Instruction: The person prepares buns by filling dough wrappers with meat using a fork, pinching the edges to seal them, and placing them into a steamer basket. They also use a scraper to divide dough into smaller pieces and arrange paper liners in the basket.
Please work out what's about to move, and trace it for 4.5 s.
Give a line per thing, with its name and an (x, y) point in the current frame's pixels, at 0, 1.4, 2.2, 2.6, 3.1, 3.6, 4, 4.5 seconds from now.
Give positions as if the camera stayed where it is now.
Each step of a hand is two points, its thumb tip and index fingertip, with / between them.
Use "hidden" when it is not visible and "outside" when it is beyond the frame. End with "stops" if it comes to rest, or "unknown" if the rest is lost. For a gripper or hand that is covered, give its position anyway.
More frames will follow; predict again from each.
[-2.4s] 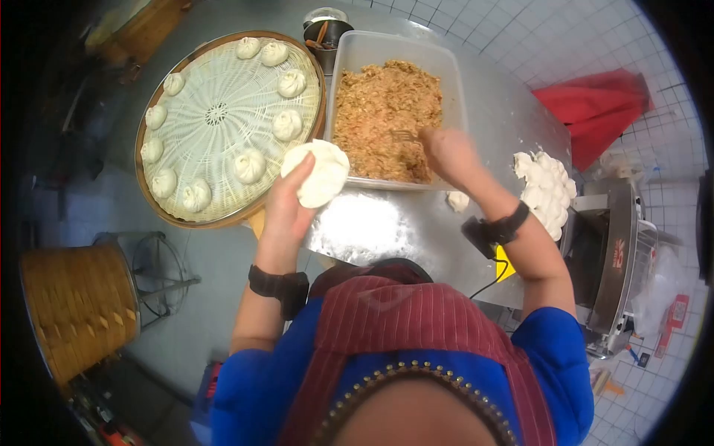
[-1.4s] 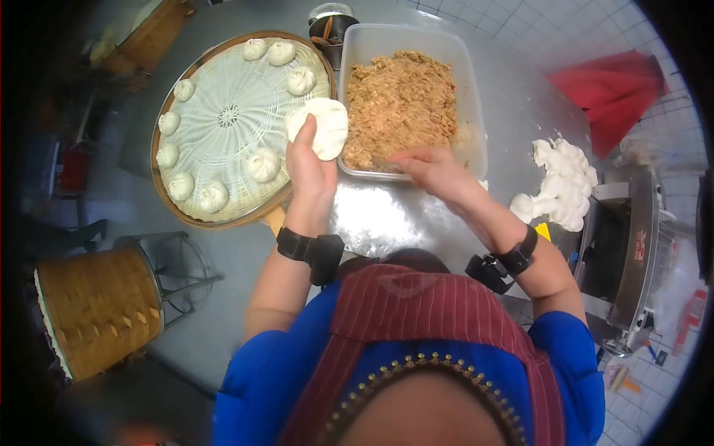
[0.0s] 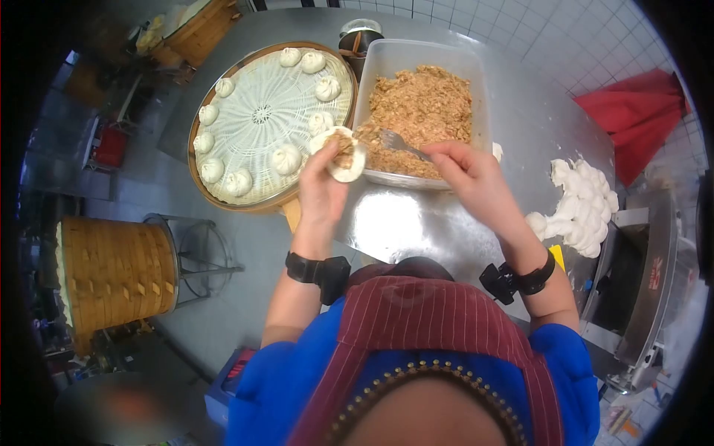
white dough wrapper / meat bun: (339, 154) (395, 166) (408, 198) (407, 220) (401, 260) (296, 312) (207, 334) (186, 314)
metal fork: (406, 147) (427, 160) hidden hidden (446, 167) stops
left hand: (338, 144)/(339, 131) (401, 163)/(403, 143) (408, 207)/(418, 173) (417, 212)/(422, 186) (404, 258)/(415, 228) (315, 284)/(326, 260) (217, 307)/(227, 286) (203, 298)/(203, 277)
right hand: (437, 160)/(426, 153) (440, 163)/(440, 156) (439, 190)/(435, 176) (430, 207)/(421, 189) (410, 243)/(409, 229) (313, 284)/(305, 268) (224, 314)/(216, 305) (204, 301)/(202, 288)

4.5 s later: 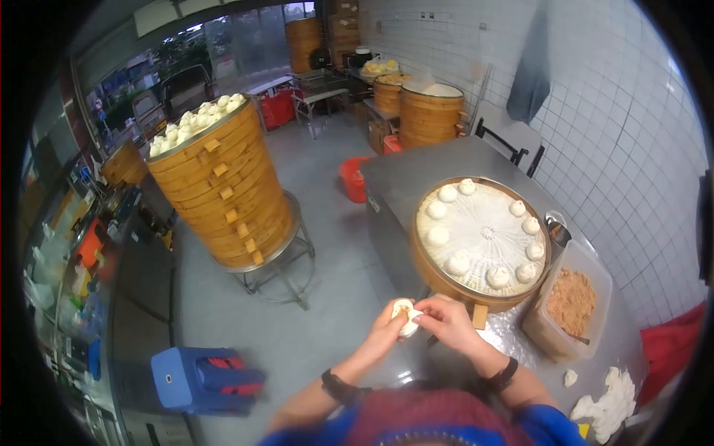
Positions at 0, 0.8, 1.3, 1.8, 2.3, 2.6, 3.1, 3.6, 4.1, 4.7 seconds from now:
white dough wrapper / meat bun: (406, 317) (473, 289) (486, 277) (483, 250) (466, 219) (462, 206) (490, 190) stops
left hand: (406, 316)/(410, 301) (479, 283)/(486, 278) (490, 237)/(497, 267) (489, 212)/(491, 246) (473, 192)/(479, 223) (469, 179)/(468, 205) (415, 168)/(427, 182) (392, 181)/(401, 197) (467, 214)/(473, 226) (559, 376)/(553, 378)
right hand: (417, 320)/(418, 309) (484, 285)/(486, 275) (499, 280)/(500, 270) (498, 248)/(501, 238) (480, 220)/(477, 210) (465, 202)/(474, 188) (484, 193)/(492, 185) (516, 170)/(526, 164) (638, 362)/(637, 368) (583, 410)/(576, 418)

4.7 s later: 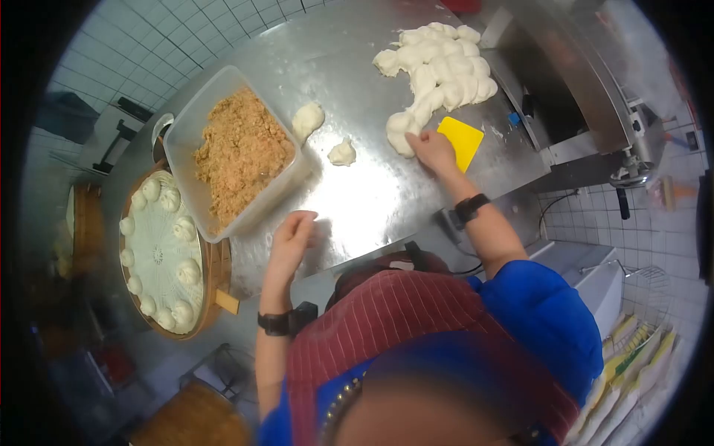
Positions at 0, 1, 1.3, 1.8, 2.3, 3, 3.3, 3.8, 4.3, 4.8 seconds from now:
white dough piece / meat bun: (400, 133) (417, 133) (416, 131) (415, 134) (413, 133) (403, 130) (393, 133) (378, 144) (352, 170) (365, 190)
yellow plastic dough scraper: (461, 142) (452, 147) (450, 147) (461, 143) (471, 140) (483, 128) (424, 136) (377, 111) (401, 120) (400, 122)
left hand: (309, 219)/(314, 217) (413, 126)/(398, 116) (411, 126)/(397, 111) (412, 129)/(400, 116) (405, 130)/(394, 122) (391, 124)/(387, 120) (390, 131)/(385, 125) (382, 145)/(377, 140) (351, 178)/(346, 163) (367, 199)/(356, 188)
right hand: (409, 138)/(419, 143) (450, 147)/(466, 133) (454, 153)/(471, 128) (446, 170)/(461, 138) (452, 159)/(462, 127) (500, 128)/(502, 122) (434, 125)/(437, 121) (387, 124)/(387, 118) (398, 109)/(407, 86) (368, 185)/(366, 177)

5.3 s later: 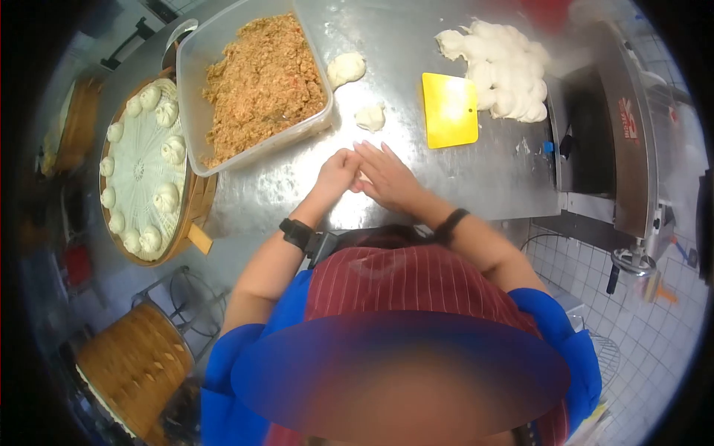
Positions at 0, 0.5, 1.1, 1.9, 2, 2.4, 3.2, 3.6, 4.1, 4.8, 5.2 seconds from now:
white dough piece / meat bun: (361, 176) (374, 172) (316, 207) (190, 211) (175, 208) (168, 178) (178, 176) (164, 176) (190, 134) (156, 177) (165, 190)
metal fork: hidden hidden hidden (262, 121) (264, 107) (244, 112) (236, 145) (226, 147) (194, 133) (203, 118) (194, 126)
left hand: (359, 157)/(360, 166) (371, 145)/(368, 146) (279, 168)/(324, 170) (181, 210)/(191, 187) (163, 206)/(172, 184) (154, 174)/(164, 153) (170, 172)/(177, 156) (155, 172)/(163, 156) (195, 123)/(190, 110) (157, 172)/(152, 158) (165, 186)/(159, 172)
right hand: (363, 184)/(355, 156) (384, 196)/(379, 176) (320, 194)/(313, 178) (274, 108)/(282, 108) (263, 100)/(274, 98) (260, 104)/(271, 102) (239, 143)/(250, 138) (231, 140)/(239, 139) (211, 135)/(217, 130) (226, 114)/(232, 114) (224, 126)/(233, 123)

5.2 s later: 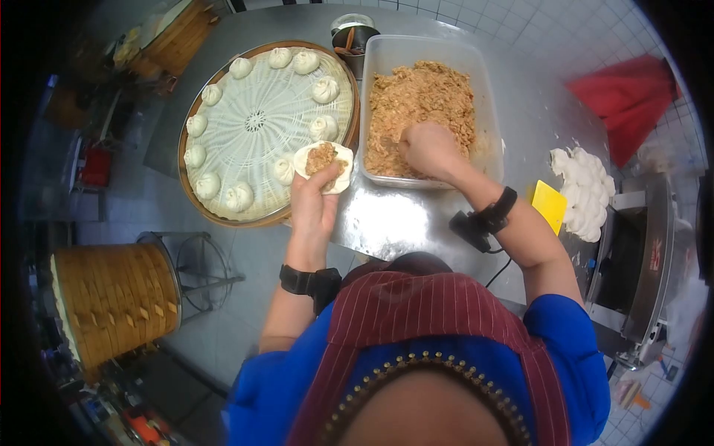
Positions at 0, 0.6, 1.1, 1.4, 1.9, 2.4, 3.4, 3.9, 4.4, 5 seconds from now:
white dough piece / meat bun: (325, 165) (368, 140) (391, 159) (411, 167) (423, 190) (431, 200) (419, 196) (414, 189) (419, 188) (439, 209)
left hand: (333, 162)/(324, 143) (384, 135)/(371, 117) (388, 152)/(390, 134) (415, 160)/(413, 143) (423, 194)/(424, 168) (435, 196)/(438, 176) (411, 183)/(421, 168) (408, 184)/(405, 158) (415, 185)/(414, 158) (431, 195)/(436, 172)
right hand: (409, 146)/(411, 147) (456, 159)/(453, 157) (431, 146)/(438, 141) (439, 162)/(438, 155) (440, 180)/(437, 167) (441, 189)/(441, 174) (435, 200)/(433, 181) (433, 189)/(432, 175) (437, 186)/(437, 173) (451, 203)/(451, 191)

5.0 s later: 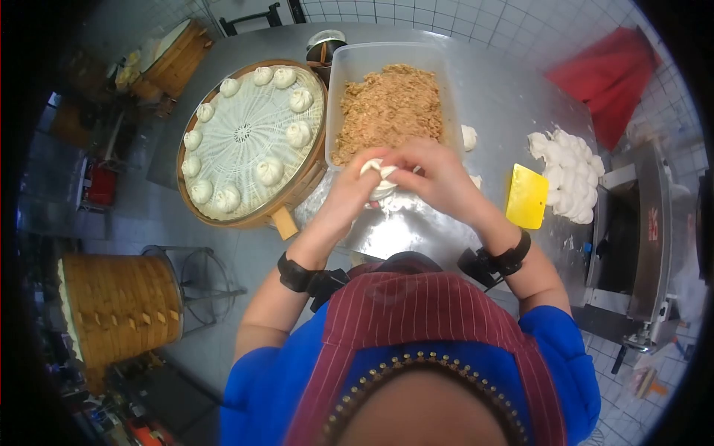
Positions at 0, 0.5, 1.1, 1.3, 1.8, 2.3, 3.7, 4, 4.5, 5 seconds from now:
white dough piece / meat bun: (379, 178) (402, 212) (235, 243) (211, 250) (192, 224) (182, 192) (182, 118) hidden hidden hidden
left hand: (380, 172)/(387, 154) (385, 172)/(408, 191) (227, 197)/(267, 208) (214, 201)/(248, 223) (189, 189)/(223, 198) (186, 162)/(213, 175) (171, 161)/(191, 153) (322, 204)/(344, 219) (539, 318)/(530, 326) (604, 278)/(597, 283)
right hand: (394, 173)/(393, 163) (418, 207)/(410, 192) (257, 238)/(249, 230) (228, 246)/(217, 241) (220, 217)/(205, 212) (202, 194)/(195, 187) (235, 109)/(231, 111) (396, 243)/(391, 233) (574, 391)/(582, 380) (628, 385)/(626, 380)

